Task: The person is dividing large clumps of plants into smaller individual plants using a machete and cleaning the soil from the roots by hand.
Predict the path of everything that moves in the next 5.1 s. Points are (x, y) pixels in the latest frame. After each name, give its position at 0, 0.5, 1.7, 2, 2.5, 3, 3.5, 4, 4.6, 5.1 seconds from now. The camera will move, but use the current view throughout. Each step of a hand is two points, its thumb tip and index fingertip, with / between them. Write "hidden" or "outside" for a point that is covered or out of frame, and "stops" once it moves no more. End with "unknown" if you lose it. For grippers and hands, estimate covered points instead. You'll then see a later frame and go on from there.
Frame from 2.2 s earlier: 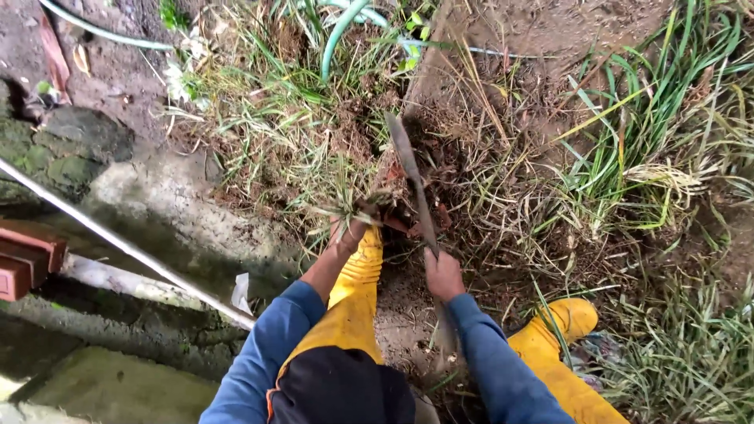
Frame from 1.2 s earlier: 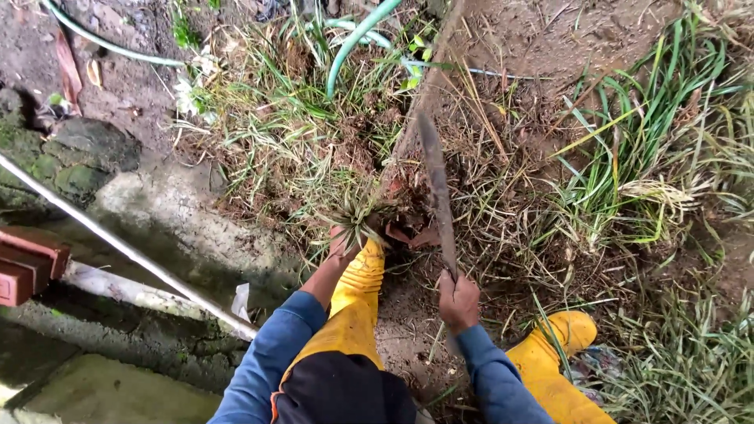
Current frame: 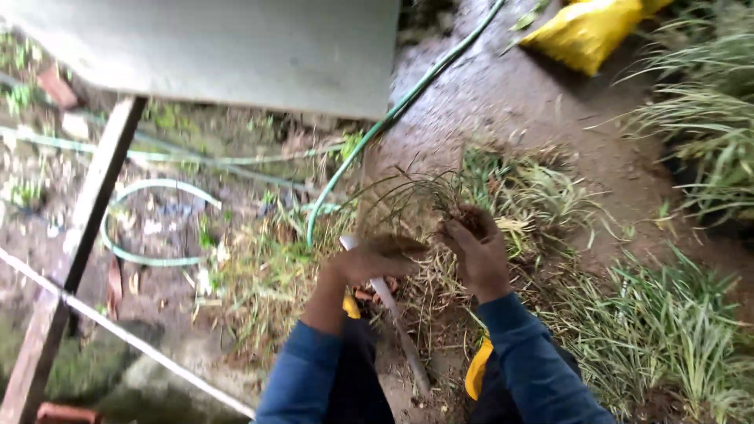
small grassy plant clump with roots: (451, 206) (430, 205) (417, 188) (410, 182) (427, 203) (458, 204) (416, 186) (446, 207) (418, 210) (428, 211)
left hand: (421, 263)/(420, 245) (443, 213)/(438, 220) (420, 196)/(415, 193) (397, 191)/(404, 190) (413, 209)/(422, 202) (453, 223)/(453, 210) (407, 197)/(414, 197) (427, 220)/(430, 222) (424, 210)/(423, 228) (429, 208)/(422, 224)
right hand: (450, 224)/(458, 213) (439, 233)/(442, 218) (457, 207)/(449, 218) (442, 218)/(444, 231) (444, 210)/(444, 210) (450, 210)/(449, 215) (443, 218)/(445, 238) (452, 209)/(447, 218) (444, 214)/(444, 207) (452, 209)/(451, 218)

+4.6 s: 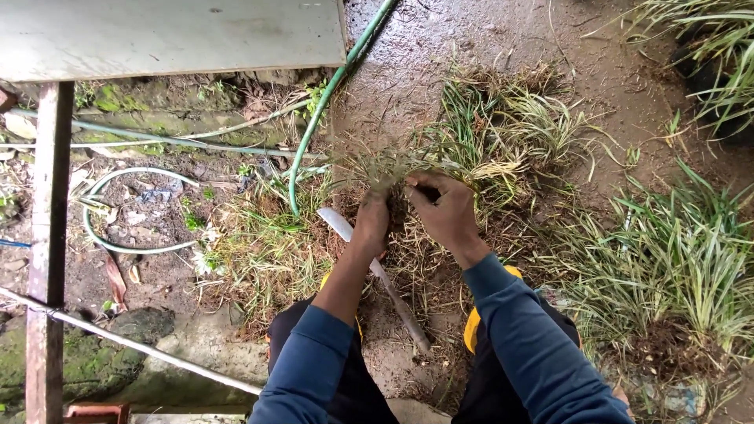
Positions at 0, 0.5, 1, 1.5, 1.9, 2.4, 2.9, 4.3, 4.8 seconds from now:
small grassy plant clump with roots: (384, 179) (393, 181) (371, 176) (378, 177) (373, 169) (373, 174) (378, 181) (421, 163) (425, 158)
left hand: (390, 179)/(394, 197) (394, 178)/(392, 192) (350, 162)/(374, 173) (368, 166)/(371, 182) (361, 168)/(351, 179) (379, 181)/(392, 201) (356, 176)/(374, 170) (369, 177)/(368, 165) (392, 187)/(394, 189)
right hand: (409, 185)/(409, 177) (417, 178)/(419, 189) (396, 216)/(400, 240) (433, 183)/(431, 170) (433, 173)/(437, 160) (417, 180)/(420, 183) (381, 233)/(372, 244) (423, 174)/(432, 167) (413, 183)/(421, 177)

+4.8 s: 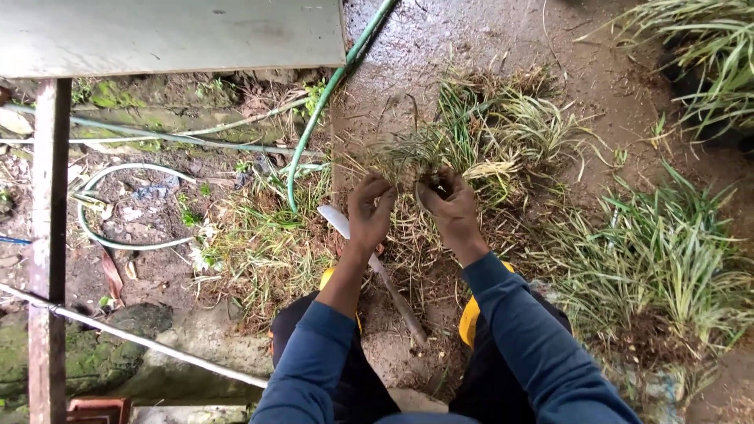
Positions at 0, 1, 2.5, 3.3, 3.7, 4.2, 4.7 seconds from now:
small grassy plant clump with roots: (426, 163) (467, 146) (436, 166) (458, 164) (448, 162) (438, 170) (419, 190)
left hand: (394, 188)/(396, 191) (354, 170)/(358, 174) (385, 186)/(390, 184) (355, 168)/(354, 164) (356, 164)/(352, 153) (381, 177)/(376, 164) (363, 183)/(364, 179)
right hand: (416, 186)/(423, 180) (461, 168)/(460, 162) (450, 176)/(440, 176) (480, 167)/(472, 160) (442, 179)/(448, 170) (431, 189)/(438, 176) (418, 201)/(421, 188)

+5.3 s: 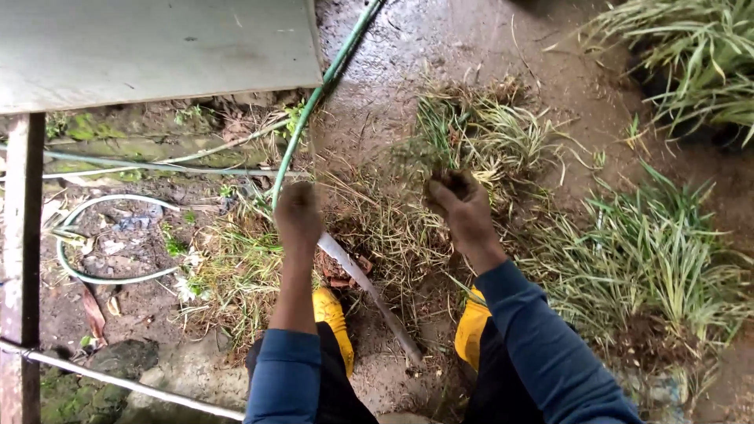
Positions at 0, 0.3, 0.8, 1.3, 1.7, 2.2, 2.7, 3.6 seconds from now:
small grassy plant clump with roots: (437, 167) (431, 167) (399, 194) (418, 173) (424, 171) (418, 176) (420, 174) (435, 200)
left hand: (311, 188)/(315, 193) (388, 208)/(385, 209) (388, 203)/(386, 209) (339, 188)/(342, 196) (405, 220)/(402, 212) (379, 212)/(380, 199) (387, 206)/(367, 189) (319, 197)/(314, 196)
right hand: (430, 187)/(433, 176) (416, 189)/(428, 179) (387, 212)/(396, 195) (425, 188)/(429, 177) (434, 182)/(432, 179) (433, 188)/(427, 177) (441, 186)/(430, 182) (456, 202)/(452, 195)

